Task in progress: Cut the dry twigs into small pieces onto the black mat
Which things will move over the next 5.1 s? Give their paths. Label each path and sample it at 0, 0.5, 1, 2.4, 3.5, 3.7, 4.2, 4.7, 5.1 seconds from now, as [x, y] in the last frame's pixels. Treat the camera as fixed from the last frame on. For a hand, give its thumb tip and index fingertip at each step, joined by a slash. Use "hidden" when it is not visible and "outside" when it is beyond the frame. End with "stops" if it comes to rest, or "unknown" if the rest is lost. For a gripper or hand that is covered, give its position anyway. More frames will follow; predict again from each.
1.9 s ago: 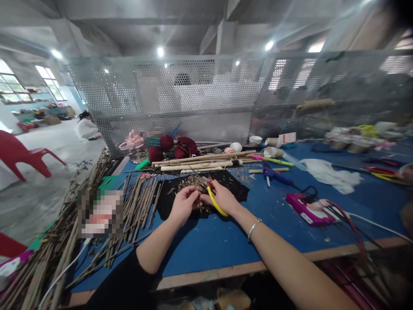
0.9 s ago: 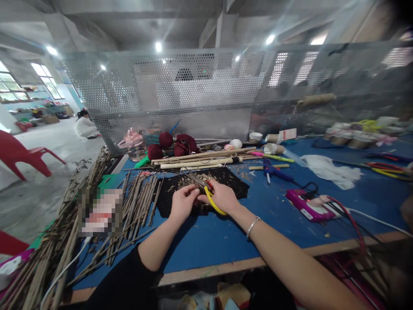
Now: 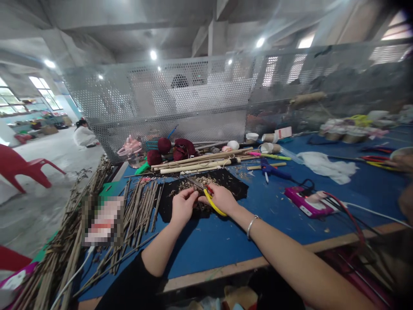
left hand: [200, 192]/[199, 189] [201, 192]/[202, 193] [199, 191]/[200, 190] [201, 192]/[204, 196] [199, 192]/[197, 192] [198, 191]/[196, 193] [195, 190]/[197, 192] [198, 192]/[200, 194] [197, 192]/[200, 196]

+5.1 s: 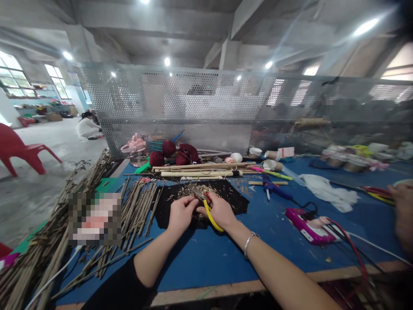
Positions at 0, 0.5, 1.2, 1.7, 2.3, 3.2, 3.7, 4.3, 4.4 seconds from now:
left hand: [198, 201]/[200, 205] [196, 199]/[199, 201] [189, 197]/[191, 193] [191, 196]/[194, 195] [195, 197]/[196, 193] [191, 196]/[191, 193] [194, 198]/[195, 196] [193, 196]/[191, 194] [192, 196]/[190, 193]
right hand: [198, 209]/[208, 204] [198, 202]/[207, 202] [194, 201]/[203, 197] [191, 207]/[201, 197] [191, 206]/[202, 197] [191, 206]/[202, 200] [192, 204]/[203, 197] [193, 203]/[202, 201] [192, 204]/[202, 200]

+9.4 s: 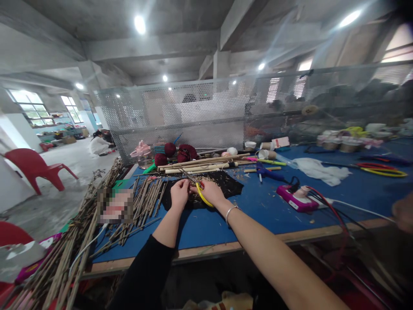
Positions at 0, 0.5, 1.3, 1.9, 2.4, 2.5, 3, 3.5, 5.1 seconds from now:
yellow-handled scissors: [197, 185] [197, 185] [196, 186] [197, 186] [198, 186] [198, 186] [197, 186] [196, 187] [205, 178]
left hand: [189, 180]/[191, 181] [188, 180]/[191, 180] [188, 180]/[190, 182] [187, 178]/[189, 183] [187, 178]/[189, 180] [186, 178]/[190, 181] [186, 179]/[189, 181] [186, 181]/[189, 184] [162, 200]/[159, 202]
right hand: [192, 188]/[200, 188] [191, 191]/[200, 185] [191, 190]/[199, 188] [191, 189]/[201, 191] [192, 192]/[199, 187] [192, 192]/[199, 187] [190, 192]/[198, 186] [192, 191]/[201, 192] [200, 182]/[206, 186]

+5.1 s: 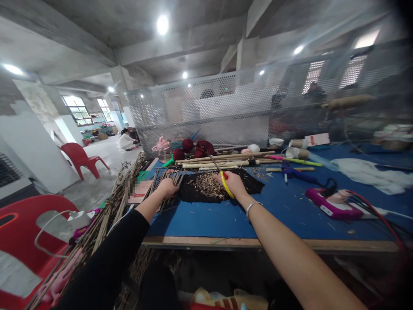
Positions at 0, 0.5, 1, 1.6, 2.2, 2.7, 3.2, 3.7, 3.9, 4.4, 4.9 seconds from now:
yellow-handled scissors: [222, 174] [220, 175] [226, 169] [220, 172] [236, 167] [233, 168] [234, 168] [231, 168] [230, 167] [220, 172] [216, 176]
dry twig: [179, 183] [181, 173] [212, 175] [194, 176] [214, 194] [218, 201] [219, 205] [219, 202] [219, 201] [215, 195] [212, 190]
left hand: [179, 191]/[176, 193] [187, 171]/[185, 170] [213, 171]/[213, 175] [196, 163]/[202, 172] [218, 183]/[217, 182] [225, 190]/[220, 189] [224, 187]/[222, 193] [224, 185]/[221, 190] [221, 183]/[219, 188] [215, 177]/[215, 181] [212, 174]/[213, 178]
right hand: [216, 177]/[223, 181] [215, 178]/[222, 182] [216, 173]/[220, 177] [212, 183]/[218, 180] [223, 169]/[228, 172] [220, 171]/[226, 173] [219, 172]/[226, 173] [218, 174]/[226, 172] [218, 174]/[226, 173] [215, 178]/[220, 178] [210, 185]/[214, 178]

